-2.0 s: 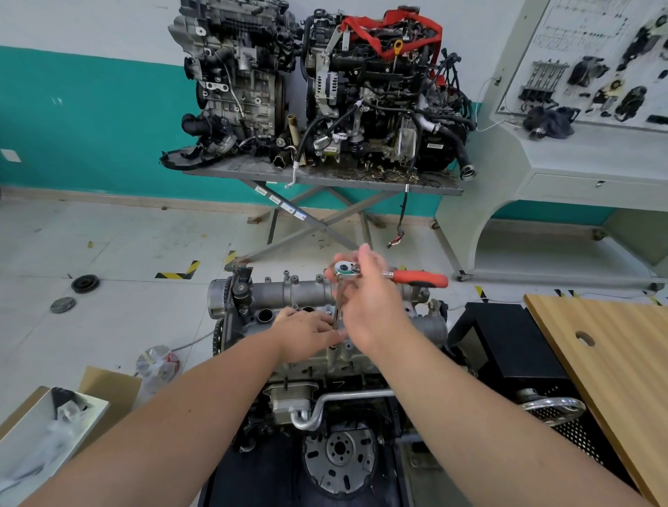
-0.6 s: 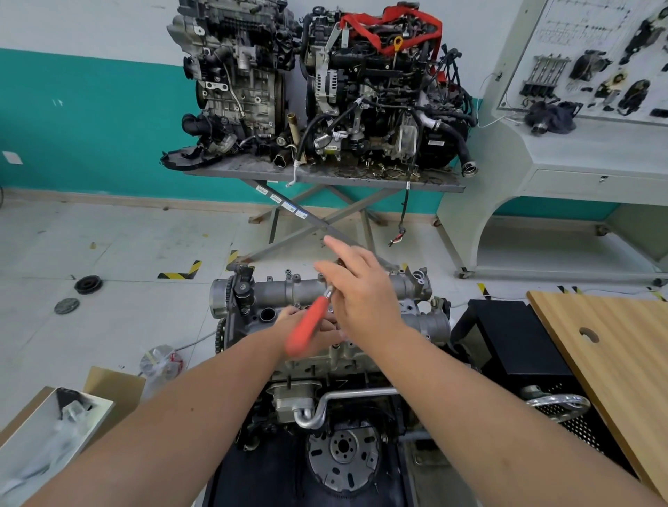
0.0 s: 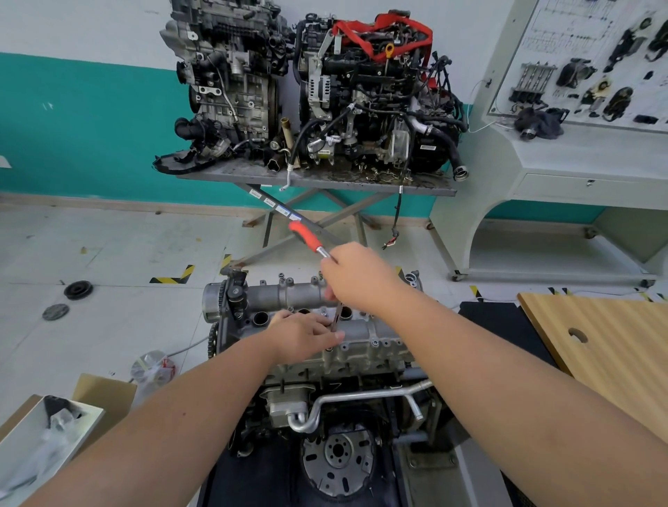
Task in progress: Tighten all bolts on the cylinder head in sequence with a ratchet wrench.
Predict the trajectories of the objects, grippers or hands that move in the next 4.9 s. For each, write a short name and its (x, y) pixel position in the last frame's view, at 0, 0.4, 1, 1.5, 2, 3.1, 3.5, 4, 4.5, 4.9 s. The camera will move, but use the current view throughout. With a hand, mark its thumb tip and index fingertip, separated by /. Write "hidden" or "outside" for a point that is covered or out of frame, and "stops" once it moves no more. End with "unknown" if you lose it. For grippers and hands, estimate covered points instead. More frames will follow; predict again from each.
red-handled ratchet wrench with extension: (317, 247) (381, 282) (288, 272) (385, 270) (297, 293) (318, 311) (292, 267) (300, 252) (310, 246) (290, 266)
left hand: (344, 333)/(336, 356) (343, 325)/(339, 352) (341, 328)/(338, 341) (341, 332)/(338, 351) (336, 333)/(338, 350) (325, 324)/(321, 338) (342, 338)/(326, 362) (342, 338)/(325, 359) (345, 338)/(328, 363) (342, 334)/(324, 359)
right hand: (327, 260)/(331, 276) (342, 247)/(328, 248) (298, 264)/(316, 274) (343, 251)/(343, 254) (328, 280)/(319, 274) (333, 287)/(314, 272) (309, 264)/(315, 264) (310, 260)/(314, 283) (313, 248)/(318, 268) (296, 265)/(320, 274)

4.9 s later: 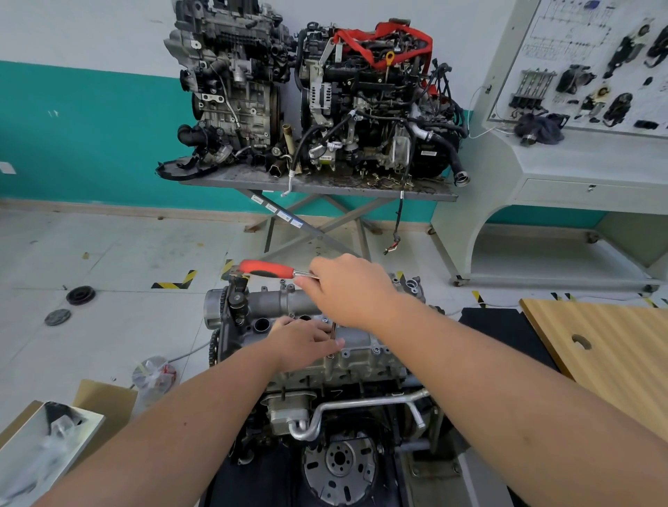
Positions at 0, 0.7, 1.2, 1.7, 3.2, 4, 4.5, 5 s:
red-handled ratchet wrench with extension: (291, 273) (298, 274) (299, 273) (378, 261) (385, 275) (290, 294) (368, 262) (338, 325)
left hand: (344, 340)/(325, 365) (344, 344)/(325, 368) (345, 344)/(333, 365) (344, 343)/(329, 363) (343, 327)/(342, 338) (345, 339)/(342, 348) (346, 332)/(341, 351) (326, 337)/(330, 343)
right hand: (297, 271)/(321, 280) (328, 281)/(313, 279) (332, 282)/(328, 274) (338, 274)/(355, 267) (345, 260)/(340, 263) (308, 281)/(311, 270) (335, 266)/(339, 266) (323, 295)/(311, 281)

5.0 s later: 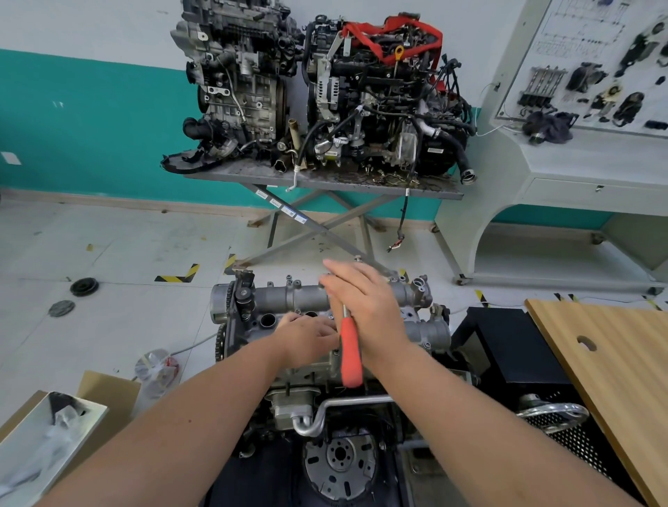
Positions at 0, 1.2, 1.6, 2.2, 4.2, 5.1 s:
red-handled ratchet wrench with extension: (348, 323) (372, 258) (373, 315) (297, 285) (304, 280) (373, 313)
left hand: (333, 334)/(336, 340) (348, 337)/(349, 345) (346, 338)/(340, 351) (347, 334)/(334, 356) (345, 259)/(364, 271) (386, 287)/(355, 294)
right hand: (332, 292)/(320, 278) (345, 256)/(345, 262) (350, 293)/(352, 265) (313, 274)/(316, 270) (334, 344)/(344, 319) (342, 340)/(343, 340)

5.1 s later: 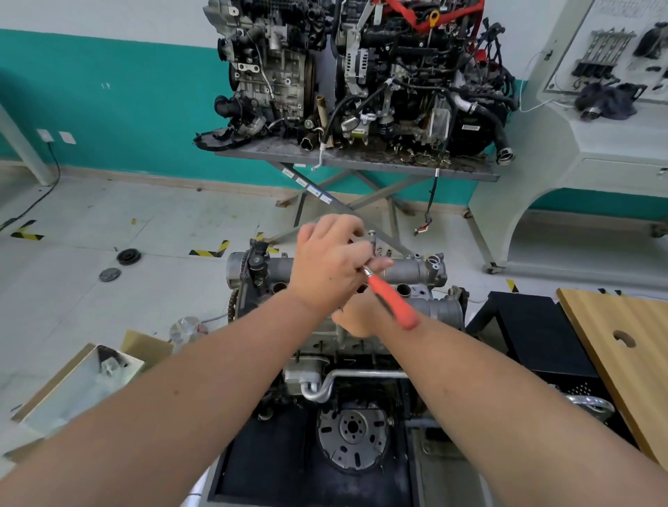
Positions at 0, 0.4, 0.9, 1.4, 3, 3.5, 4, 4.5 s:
red-handled ratchet wrench with extension: (374, 281) (297, 244) (325, 219) (386, 281) (289, 249) (361, 218) (371, 294) (287, 253)
left hand: (387, 255)/(357, 262) (331, 227)/(347, 232) (341, 239)/(350, 250) (384, 266)/(361, 269) (322, 230)/(342, 243) (352, 239)/(349, 253) (377, 272)/(354, 268) (308, 243)/(344, 252)
right hand: (348, 310)/(350, 311) (338, 312)/(345, 310) (345, 311)/(349, 309) (335, 312)/(342, 302) (338, 312)/(348, 292) (341, 314)/(347, 306) unknown

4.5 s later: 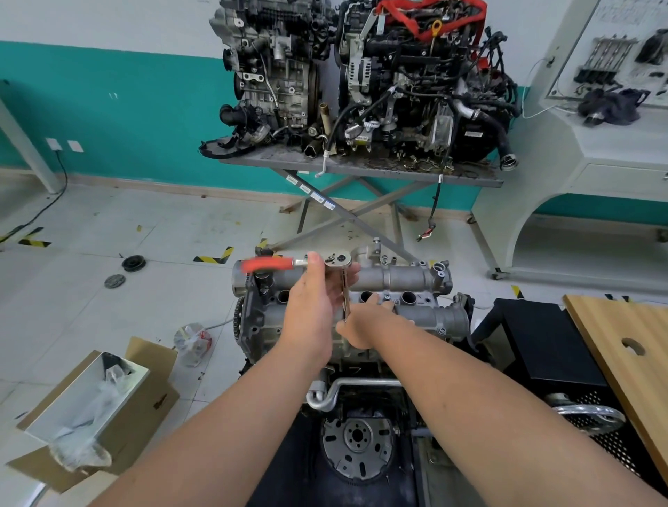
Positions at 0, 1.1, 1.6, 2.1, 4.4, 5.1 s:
red-handled ratchet wrench with extension: (293, 262) (392, 241) (346, 243) (303, 244) hidden (287, 271)
left hand: (314, 252)/(350, 261) (369, 255)/(368, 260) unknown

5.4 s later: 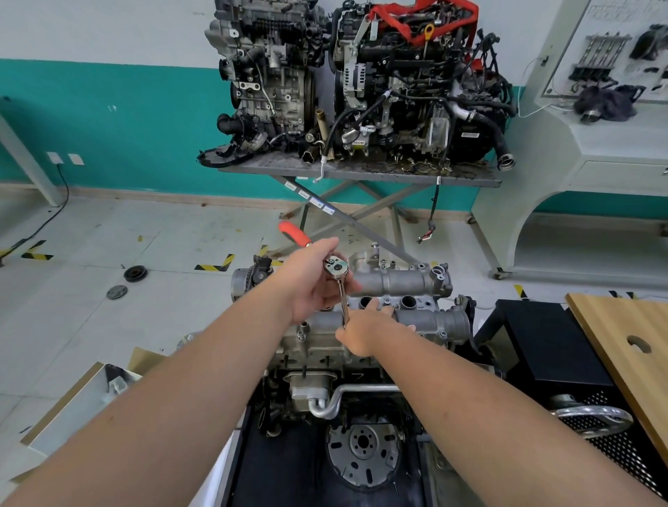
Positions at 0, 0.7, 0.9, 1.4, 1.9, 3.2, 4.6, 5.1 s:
red-handled ratchet wrench with extension: (307, 243) (353, 237) (352, 239) (382, 300) (286, 282) (294, 298) (297, 296) (339, 237)
left hand: (340, 242)/(344, 262) (361, 244)/(358, 272) (359, 248)/(358, 277) (375, 283)/(353, 283) (313, 253)/(342, 259) (316, 254)/(348, 258) (316, 253)/(346, 251) (344, 263)/(340, 274)
right hand: (347, 330)/(351, 306) (347, 331)/(349, 310) (346, 330)/(348, 310) (352, 328)/(356, 318) (341, 330)/(351, 305) (342, 329)/(347, 305) (341, 330)/(347, 305) (349, 330)/(347, 314)

